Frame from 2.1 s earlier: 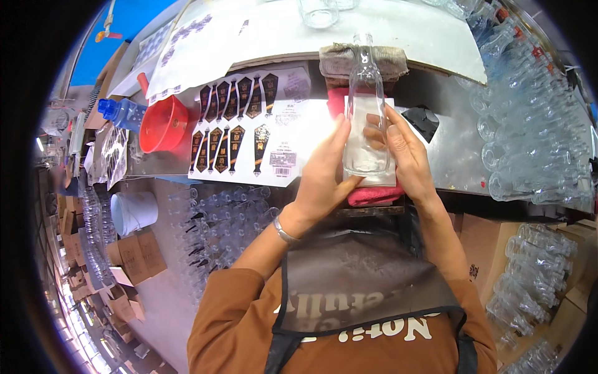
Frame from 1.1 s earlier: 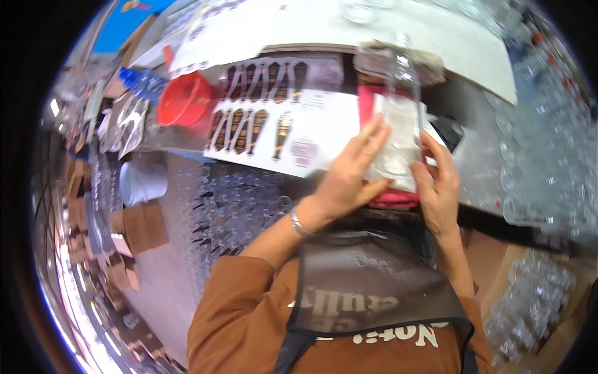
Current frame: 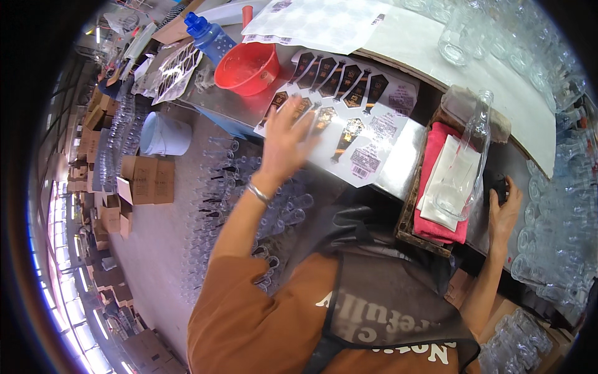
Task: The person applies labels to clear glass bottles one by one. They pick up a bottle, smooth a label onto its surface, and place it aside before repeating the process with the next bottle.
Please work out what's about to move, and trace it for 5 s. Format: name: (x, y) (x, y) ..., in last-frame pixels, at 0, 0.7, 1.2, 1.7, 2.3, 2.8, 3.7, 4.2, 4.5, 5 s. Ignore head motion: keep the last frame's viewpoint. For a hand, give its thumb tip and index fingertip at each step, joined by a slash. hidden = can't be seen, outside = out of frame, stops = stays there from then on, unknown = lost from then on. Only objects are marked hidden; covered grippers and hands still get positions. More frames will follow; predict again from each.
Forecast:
clear glass bottle: (466, 161) (466, 161) (466, 161) (462, 153) (451, 157) (453, 155) (454, 160) (452, 161) (453, 163) (457, 162)
black scraper card: (500, 191) (506, 210) (496, 212) (482, 216) (465, 234) (461, 235) hidden hidden hidden (484, 203)
black tie-shaped label: (322, 122) (341, 140) (468, 160) (460, 187) (458, 151) (455, 170) (458, 171) (460, 168) (460, 169) (464, 173)
left hand: (316, 137)/(312, 113) (312, 127)/(331, 126) (437, 161)/(460, 153) (460, 186)/(449, 123) (448, 158)/(443, 133) (459, 170)/(445, 130) (450, 165)/(444, 135) (451, 175)/(448, 140) (452, 175)/(451, 141) (462, 168)/(462, 117)
right hand: (494, 191)/(507, 177) (513, 217)/(518, 191) (461, 159)/(473, 145) (476, 169)/(473, 166) (456, 190)/(472, 162) (452, 186)/(468, 159) (466, 191)/(464, 177) (460, 188)/(460, 173) (460, 188)/(461, 172) (493, 145)/(473, 147)

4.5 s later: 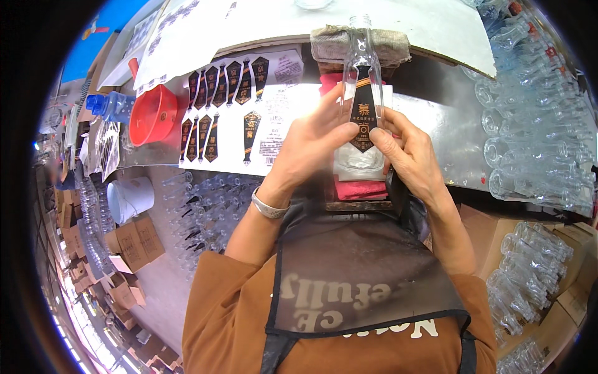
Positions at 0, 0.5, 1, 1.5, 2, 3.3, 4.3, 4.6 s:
black scraper card: hidden (413, 136) (398, 131) (409, 127) (389, 53) (400, 124) (360, 83) (364, 84)
black tie-shaped label: (363, 113) (366, 116) (367, 118) (367, 119) (370, 116) (367, 118) (370, 123) (371, 123)
left hand: (354, 125)/(346, 87) (361, 112)/(338, 58) (364, 115)/(359, 66) (365, 115)/(358, 66) (366, 116)/(336, 53) (357, 45)/(366, 75) (374, 165)/(325, 80) (369, 176)/(335, 93)
right hand: (372, 133)/(375, 113) (392, 69)/(378, 81) (373, 64)/(375, 89) (392, 55)/(378, 80) (394, 46)/(384, 24) (367, 64)/(367, 89) (386, 103)/(374, 89) (392, 103)/(376, 85)

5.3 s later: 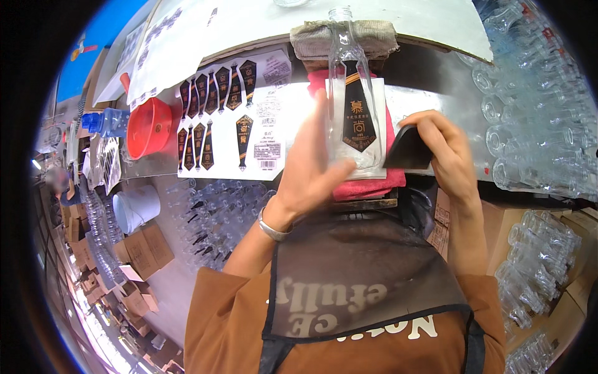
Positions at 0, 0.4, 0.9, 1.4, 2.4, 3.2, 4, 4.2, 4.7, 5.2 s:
black scraper card: (407, 150) (390, 175) (409, 124) (376, 53) (414, 72) (388, 52) (362, 186) (399, 70) (412, 180) (396, 202)
black tie-shaped label: (357, 112) (354, 111) (354, 112) (356, 116) (356, 119) (356, 114) (360, 112) (360, 110) (355, 105) (350, 100)
left hand: (356, 160)/(319, 92) (346, 131)/(318, 85) (346, 129)/(320, 86) (350, 131)/(320, 86) (352, 53)/(339, 59) (325, 56)/(342, 64) (357, 175)/(324, 102) (356, 170)/(321, 97) (372, 168)/(337, 87) (355, 162)/(327, 106)
right hand: (416, 124)/(399, 121) (367, 132)/(368, 120) (416, 107)/(401, 91) (385, 54)/(381, 33) (425, 64)/(418, 50) (395, 47)/(392, 30) (373, 157)/(359, 148) (392, 86)/(386, 62) (402, 123)/(368, 142) (378, 154)/(383, 131)

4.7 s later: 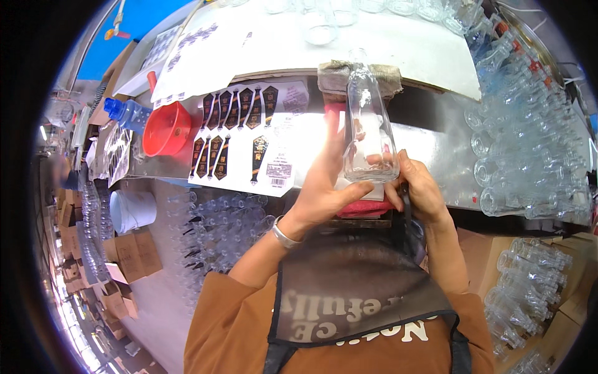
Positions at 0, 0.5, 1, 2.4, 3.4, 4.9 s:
black scraper card: (406, 201) (391, 221) hidden (406, 203) (396, 187) (375, 80)
clear barcode label: (279, 169) (279, 169) (279, 169) (360, 130) (360, 132) (365, 133)
left hand: (373, 187)/(348, 118) (357, 186)/(338, 134) (282, 196)/(281, 178) (355, 142)/(357, 105) (358, 148)/(356, 109) (364, 191)/(332, 121)
right hand: (400, 151)/(369, 168) (378, 178)/(383, 159) (395, 179)/(398, 162) (387, 159)/(384, 136) (370, 140)/(370, 121) (383, 87)/(376, 68)

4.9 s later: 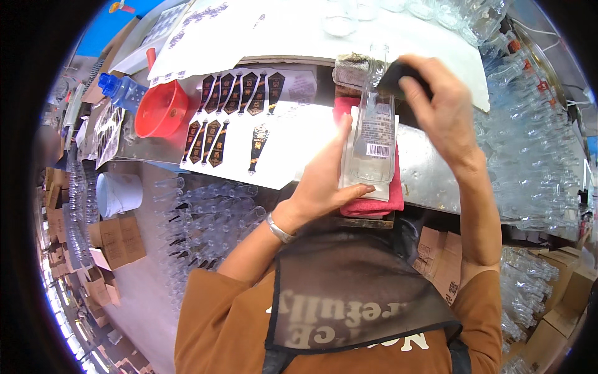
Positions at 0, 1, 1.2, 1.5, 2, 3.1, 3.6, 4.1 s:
clear glass bottle: (376, 123) (369, 117) (369, 120) (372, 121) (382, 121) outside (292, 1) (292, 1)
clear glass bottle: (340, 17) (340, 17) (340, 17) (340, 17) (340, 17) (340, 17) outside (370, 106)
black scraper card: (397, 79) (382, 180) (394, 132) (414, 82) (423, 97) (420, 164) (415, 167) (416, 189)
clear barcode label: (377, 131) (370, 131) (367, 132) (373, 132) (382, 130) outside outside outside
left hand: (368, 189)/(345, 115) (351, 187)/(327, 120) (347, 187)/(326, 125) (357, 188)/(344, 134) (344, 100)/(330, 59) outside outside (357, 8)/(379, 11)
right hand: (404, 88)/(400, 67) (384, 179)/(381, 164) (404, 150)/(405, 133) (414, 91)/(414, 74) (421, 111)/(420, 98) (425, 166)/(429, 149) (422, 167)/(426, 143) (408, 133)/(371, 114)

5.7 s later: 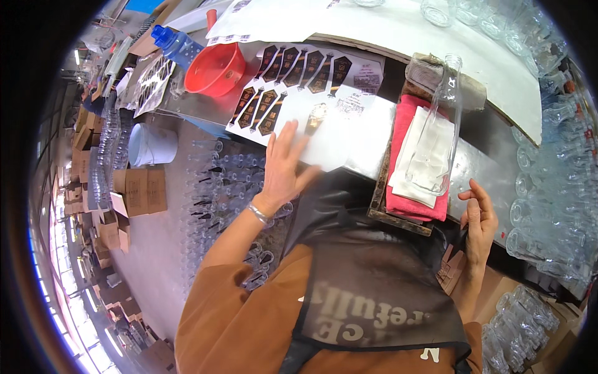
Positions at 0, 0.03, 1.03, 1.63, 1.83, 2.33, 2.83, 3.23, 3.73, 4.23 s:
clear glass bottle: (437, 133) (437, 133) (437, 133) (437, 133) (437, 133) (443, 131) (447, 122) (452, 121) stops
black scraper card: (458, 238) (458, 239) (498, 218) (434, 178) (440, 175) (482, 237) (460, 172) (452, 191) (444, 194) (441, 194)
black tie-shaped label: (316, 118) (316, 118) (421, 129) (420, 130) (428, 132) (450, 207) (437, 152) (436, 151) stops
left hand: (317, 156)/(312, 127) (311, 161)/(309, 134) (401, 116)/(416, 108) (393, 99)/(404, 90) (396, 104)/(404, 94) (440, 122)/(431, 100) (443, 155)/(419, 100) (439, 148)/(451, 102) stops
right hand: (467, 199)/(468, 180) (468, 199)/(469, 181) (466, 194)/(473, 192) (437, 123)/(448, 113) (446, 125)/(448, 119) (471, 187)/(469, 182) (453, 118)/(459, 119) (447, 132)/(451, 118) (445, 137)/(450, 118) (444, 136)/(450, 118)

